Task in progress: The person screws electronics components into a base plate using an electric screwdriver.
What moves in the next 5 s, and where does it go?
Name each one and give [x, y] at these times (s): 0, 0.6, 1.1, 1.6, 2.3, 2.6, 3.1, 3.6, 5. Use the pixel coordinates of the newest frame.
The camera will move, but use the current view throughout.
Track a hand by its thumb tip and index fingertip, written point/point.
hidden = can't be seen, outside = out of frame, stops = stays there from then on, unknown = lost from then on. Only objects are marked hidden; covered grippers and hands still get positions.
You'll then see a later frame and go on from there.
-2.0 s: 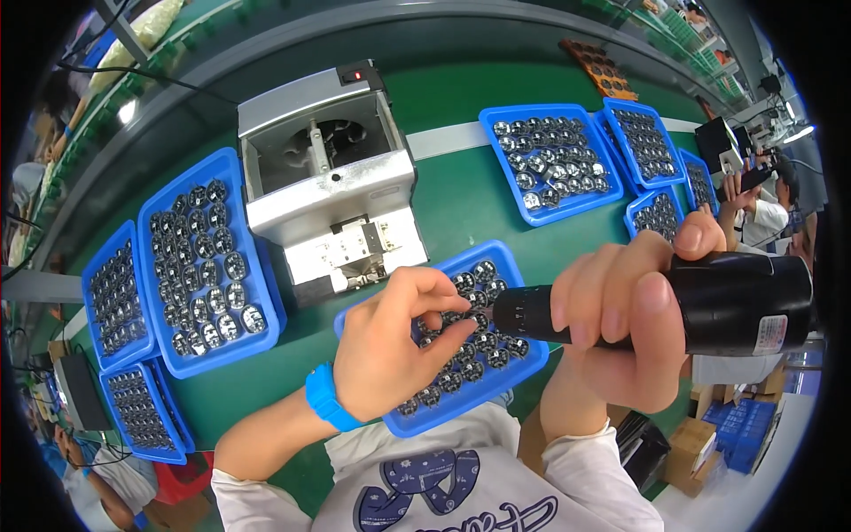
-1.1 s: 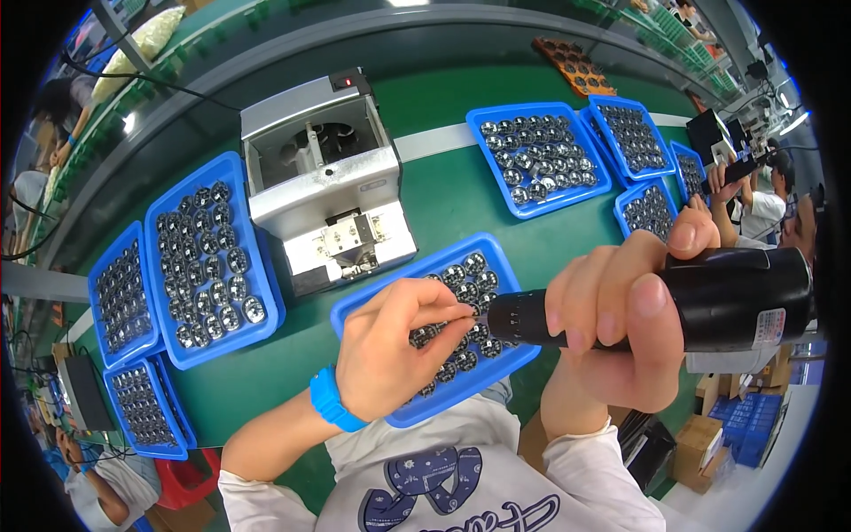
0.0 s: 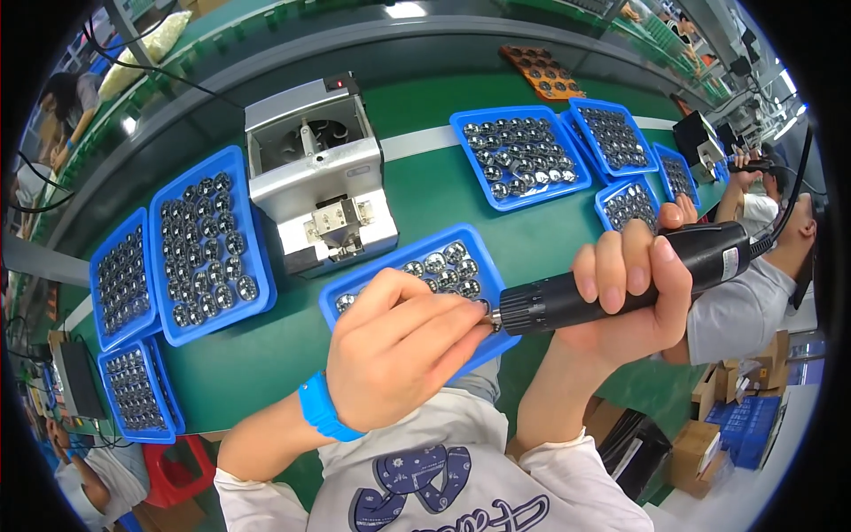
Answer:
black electric screwdriver: [628, 282] [638, 290] [634, 280] [555, 199] [525, 190] [523, 193] [515, 196] [545, 179] [562, 197]
left hand: [468, 333]/[476, 311] [458, 334]/[472, 317] [427, 330]/[430, 292] [403, 335]/[401, 310] [430, 325]/[426, 296] [430, 325]/[427, 294] [427, 323]/[426, 286] [431, 323]/[427, 282] [399, 336]/[404, 312]
right hand: [667, 245]/[672, 203] [680, 254]/[687, 216] [661, 248]/[672, 204] [492, 182]/[521, 142] [469, 186]/[487, 151] [469, 188]/[486, 154] [454, 196]/[469, 168] [491, 168]/[512, 124] [522, 183]/[549, 136]

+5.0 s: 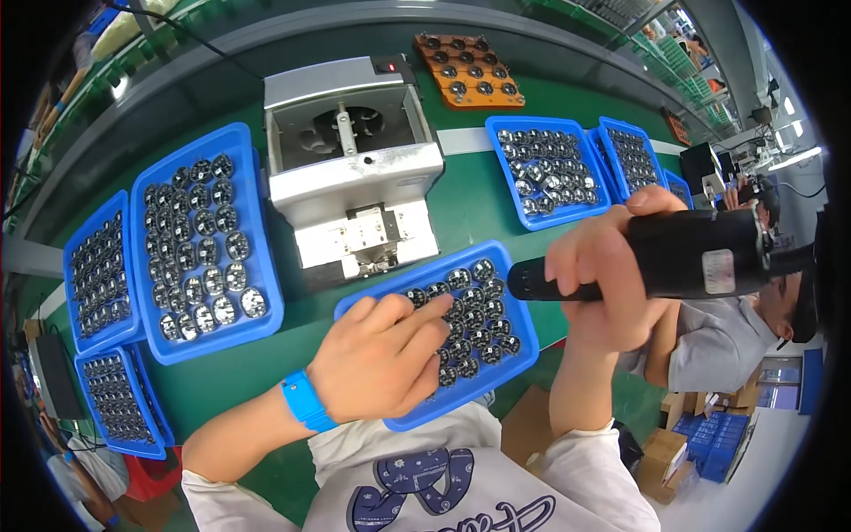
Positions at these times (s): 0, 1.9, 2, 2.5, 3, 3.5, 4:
black electric screwdriver: [642, 259] [655, 326] [657, 334] [648, 320] [587, 261] [573, 257] [564, 278]
left hand: [425, 358]/[434, 334] [463, 332]/[457, 314] [465, 332]/[460, 315] [458, 331]/[464, 304] [435, 325]/[457, 281] [443, 330]/[457, 282] [442, 325]/[448, 281]
right hand: [607, 237]/[639, 193] [664, 313]/[688, 266] [669, 320]/[691, 271] [643, 307]/[672, 257] [532, 236]/[566, 209] [513, 237]/[546, 209] [486, 260]/[517, 236]

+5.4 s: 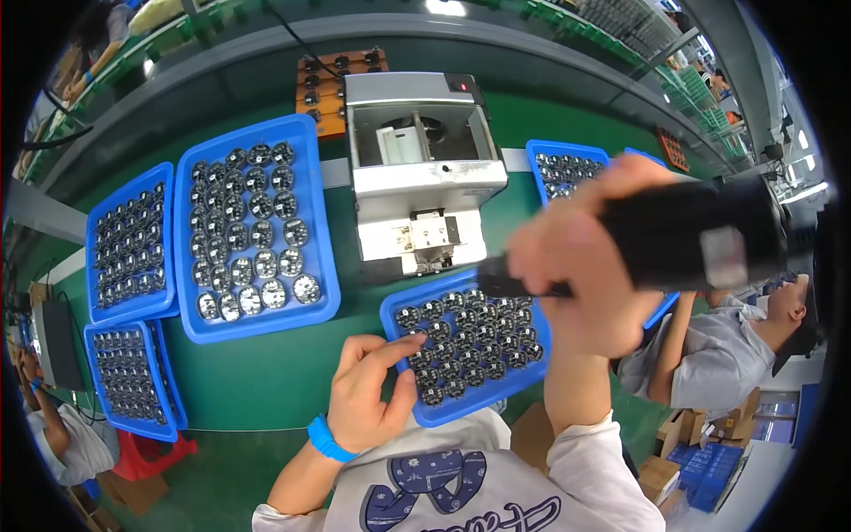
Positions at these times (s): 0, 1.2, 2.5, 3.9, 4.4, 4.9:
black electric screwdriver: [636, 245] [684, 299] [683, 304] [627, 245] [621, 254] [680, 264]
left hand: [406, 376]/[413, 351] [526, 321]/[522, 302] [500, 351]/[492, 343] [514, 338]/[510, 311] [513, 342]/[512, 311] [524, 340]/[519, 305]
right hand: [573, 219]/[610, 163] [695, 291]/[709, 247] [729, 351]/[661, 210] [689, 282]/[611, 199] [665, 278]/[572, 219] [760, 319]/[701, 200]

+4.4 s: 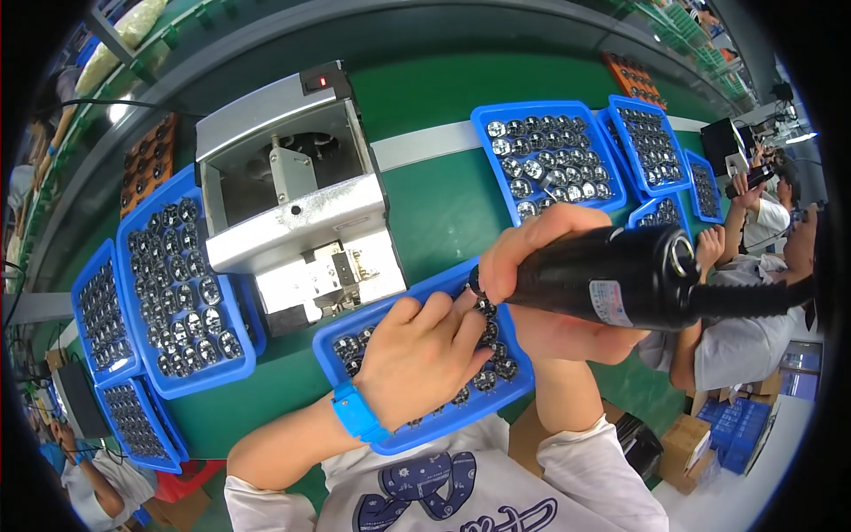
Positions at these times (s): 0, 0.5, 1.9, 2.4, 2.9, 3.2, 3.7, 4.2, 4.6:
black electric screwdriver: [585, 277] [671, 322] [699, 343] [627, 308] [610, 297] [592, 305] [631, 325] [480, 263] [365, 343]
left hand: [478, 359]/[471, 327] [492, 355]/[482, 316] [476, 349]/[471, 312] [453, 340]/[468, 288] [452, 342]/[465, 291] [452, 342]/[466, 290] [456, 332]/[461, 288] [386, 401]/[393, 367] [313, 422]/[307, 407]
right hand: [652, 322]/[515, 221] [784, 404]/[722, 213] [787, 409]/[755, 248] [716, 377]/[622, 230] [697, 350]/[577, 215] [682, 367]/[547, 239] [711, 387]/[607, 272] [799, 351]/[302, 99] [633, 472]/[293, 240]

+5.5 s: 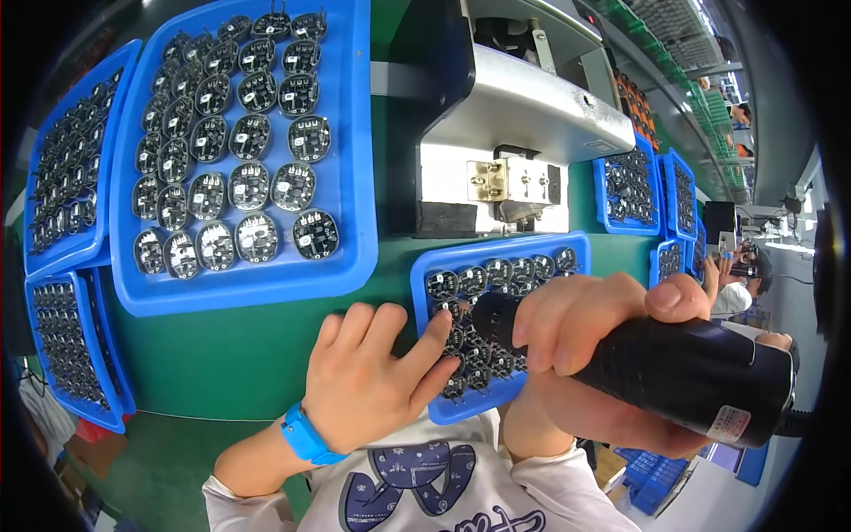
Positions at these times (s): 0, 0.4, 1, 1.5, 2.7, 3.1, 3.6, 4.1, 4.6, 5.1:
black electric screwdriver: [636, 359] [627, 358] [627, 375] [751, 266] [723, 263] [666, 377] [645, 373] [615, 369] [603, 391] [652, 406]
left hand: [445, 364]/[444, 323] [444, 365]/[443, 324] [438, 361]/[443, 321] [448, 349]/[443, 315] [408, 342]/[445, 313] [403, 343]/[446, 309] [402, 345]/[447, 308] [407, 346]/[450, 310] [408, 346]/[448, 311] [407, 339]/[444, 310]
right hand: [696, 460]/[674, 286] [695, 463]/[654, 283] [676, 488]/[645, 315] unknown

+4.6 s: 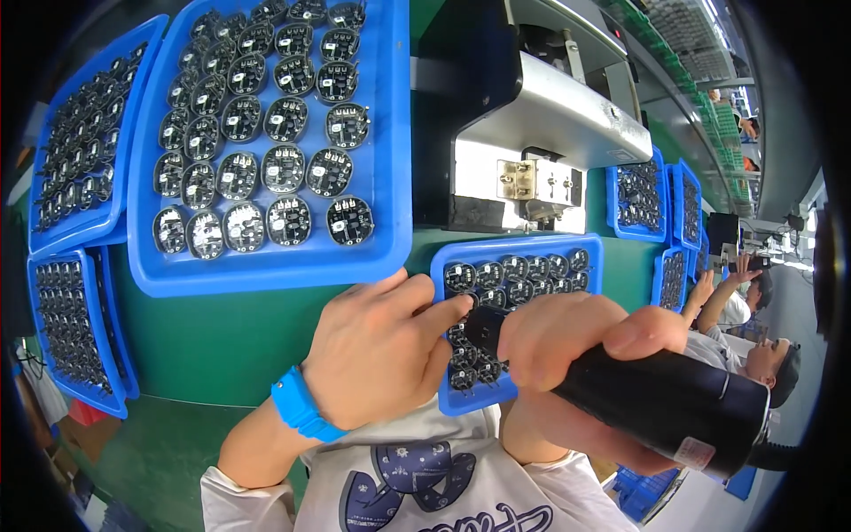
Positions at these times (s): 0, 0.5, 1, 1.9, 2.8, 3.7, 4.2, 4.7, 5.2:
black electric screwdriver: [620, 382] [663, 396] [738, 245] [663, 336] [659, 346] [660, 362] [642, 349] [635, 394] [735, 242]
left hand: [425, 337]/[466, 304] [424, 330]/[461, 302] [427, 336]/[463, 306] [455, 354]/[478, 308] [447, 342]/[478, 301] [449, 335]/[479, 299] [436, 337]/[477, 302] [451, 334]/[480, 300] [445, 339]/[477, 301]
right hand: [670, 473]/[640, 325] [692, 445]/[663, 346] unknown

